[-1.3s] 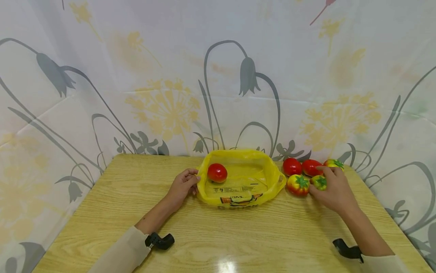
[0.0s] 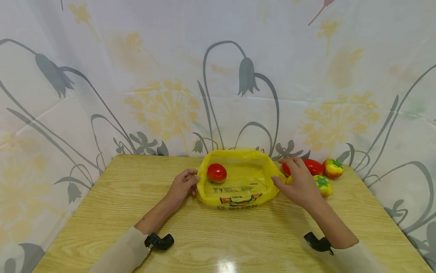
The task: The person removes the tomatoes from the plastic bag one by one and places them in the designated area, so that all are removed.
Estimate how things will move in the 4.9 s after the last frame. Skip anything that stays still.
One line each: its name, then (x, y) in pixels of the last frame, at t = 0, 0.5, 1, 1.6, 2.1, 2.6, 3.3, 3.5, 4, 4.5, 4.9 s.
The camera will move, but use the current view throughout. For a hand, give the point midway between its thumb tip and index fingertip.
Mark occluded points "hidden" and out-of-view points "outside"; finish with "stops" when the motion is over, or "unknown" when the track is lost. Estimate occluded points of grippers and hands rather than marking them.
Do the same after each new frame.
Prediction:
red tomato: (217, 173) (217, 173) (217, 173) (217, 173) (217, 173) (217, 173) (217, 174) (217, 175) (220, 173) (223, 171) (230, 169)
right hand: (277, 170) (259, 169) (246, 170) (231, 171) (222, 172) (216, 173) (214, 174) (215, 174) (218, 172) (222, 171) (228, 169)

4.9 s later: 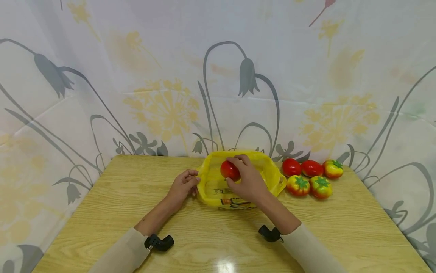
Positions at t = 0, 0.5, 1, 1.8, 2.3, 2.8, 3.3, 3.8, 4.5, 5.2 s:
red tomato: (230, 170) (236, 171) (245, 172) (263, 174) (278, 173) (288, 171) (304, 167) (319, 165) (334, 168) (340, 174)
right hand: (228, 170) (234, 171) (243, 172) (262, 173) (276, 172) (285, 169) (303, 165) (319, 163) (333, 165) (340, 174)

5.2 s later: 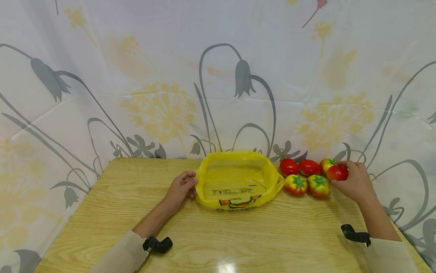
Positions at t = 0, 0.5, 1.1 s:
red tomato: (337, 173) (338, 179) (338, 182)
right hand: (337, 173) (338, 179) (338, 183)

